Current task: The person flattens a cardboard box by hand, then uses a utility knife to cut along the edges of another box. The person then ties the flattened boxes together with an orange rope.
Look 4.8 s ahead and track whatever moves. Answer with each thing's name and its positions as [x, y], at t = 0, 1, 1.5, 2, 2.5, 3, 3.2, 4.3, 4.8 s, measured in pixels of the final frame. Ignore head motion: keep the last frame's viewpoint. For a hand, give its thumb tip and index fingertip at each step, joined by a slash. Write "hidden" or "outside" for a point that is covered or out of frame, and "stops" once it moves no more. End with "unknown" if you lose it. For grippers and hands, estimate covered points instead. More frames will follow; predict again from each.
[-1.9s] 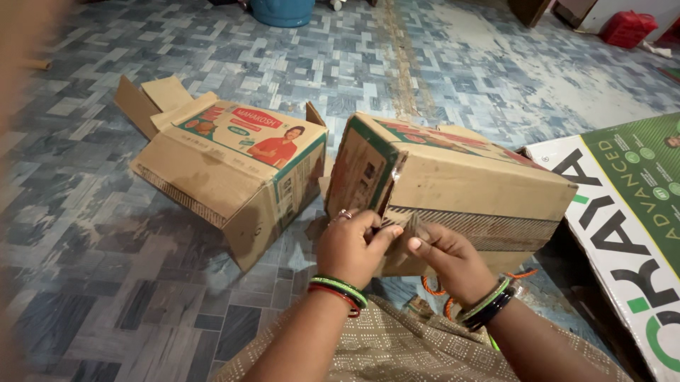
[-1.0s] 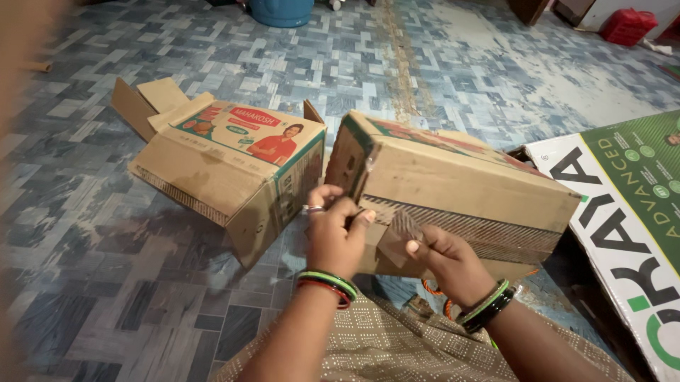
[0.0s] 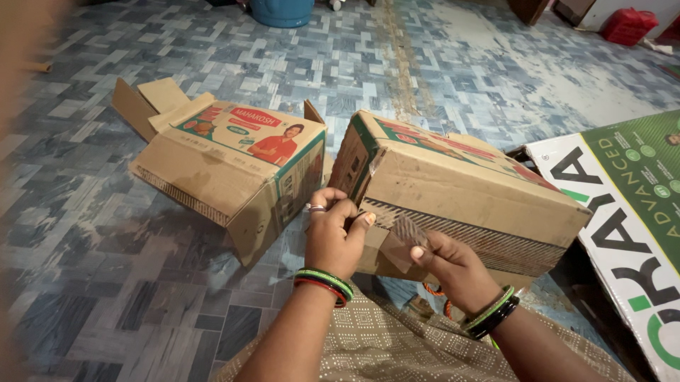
Mahakosh cardboard box with striped tape: [450, 197] [437, 204] [423, 209] [418, 209] [415, 213] [410, 212] [412, 215] [396, 213] [400, 214]
left hand: [371, 216]/[355, 223] [339, 214]/[327, 217] [320, 216]/[308, 218] [315, 217]/[305, 222] [324, 216]/[303, 194] [337, 214]/[316, 188] [400, 235]/[401, 207] [532, 257]/[541, 241] [528, 262]/[539, 246]
right hand: [416, 252]/[408, 254] [478, 260]/[477, 254] [512, 270]/[527, 262] [513, 272]/[514, 269] [523, 255]/[524, 243] [525, 250]/[526, 237] [525, 251]/[525, 241] [512, 274]/[514, 265] [510, 278]/[519, 283]

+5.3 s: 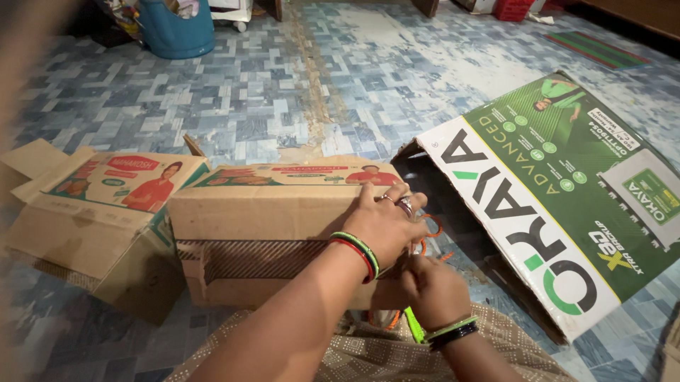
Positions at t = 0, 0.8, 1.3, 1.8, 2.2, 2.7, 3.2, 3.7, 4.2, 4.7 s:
left hand: [405, 241]/[417, 232] [376, 236]/[398, 224] [375, 245]/[401, 238] [408, 238]/[415, 213] [408, 235]/[411, 212] [405, 233]/[408, 209] [405, 237]/[405, 208] [403, 250]/[404, 209] [396, 257]/[402, 210] [396, 256]/[402, 211]
right hand: [405, 271]/[410, 270] [410, 265]/[418, 267] [408, 272]/[417, 270] [407, 271]/[411, 265] [402, 279]/[406, 269] [389, 290]/[395, 278] [390, 292]/[397, 282] [395, 288]/[405, 284] [396, 285]/[396, 282] [390, 291]/[390, 284]

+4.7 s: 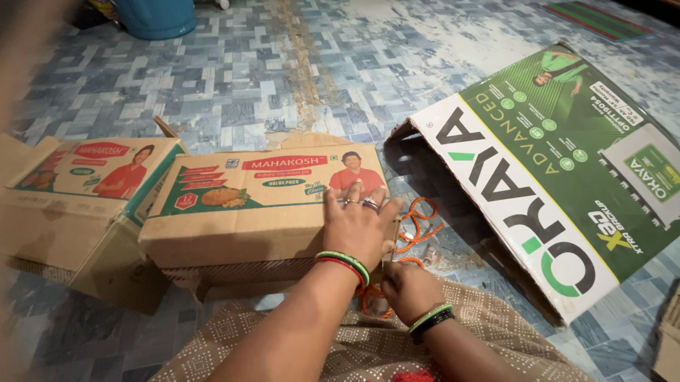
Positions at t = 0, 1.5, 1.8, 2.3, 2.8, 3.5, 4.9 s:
left hand: [392, 245]/[398, 197] [389, 246]/[395, 200] [389, 246]/[396, 201] [387, 246]/[394, 201] [387, 246]/[394, 201] [375, 240]/[393, 199] [376, 241]/[391, 200]
right hand: [386, 281]/[386, 274] [386, 279]/[393, 277] [386, 276]/[391, 277] [385, 279]/[386, 278] [385, 278]/[380, 282] [379, 267]/[390, 260] [379, 275]/[379, 271]

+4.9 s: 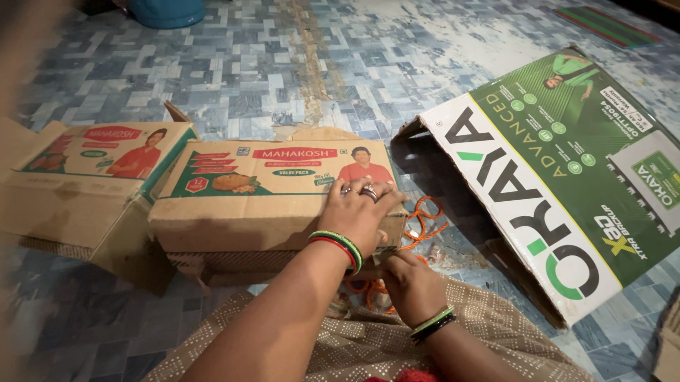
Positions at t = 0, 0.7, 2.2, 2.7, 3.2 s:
Mahakosh cardboard box with striped tape: [277, 210] [277, 209] [282, 205] [291, 193] [321, 219]
left hand: [383, 237]/[400, 196] [383, 238]/[402, 196] [319, 226]/[317, 181] [284, 191]/[267, 140] [334, 186]/[319, 144]
right hand: [384, 271]/[384, 267] [383, 280]/[381, 277] [385, 254]/[391, 250] [396, 199]/[406, 197] [441, 203]/[437, 210]

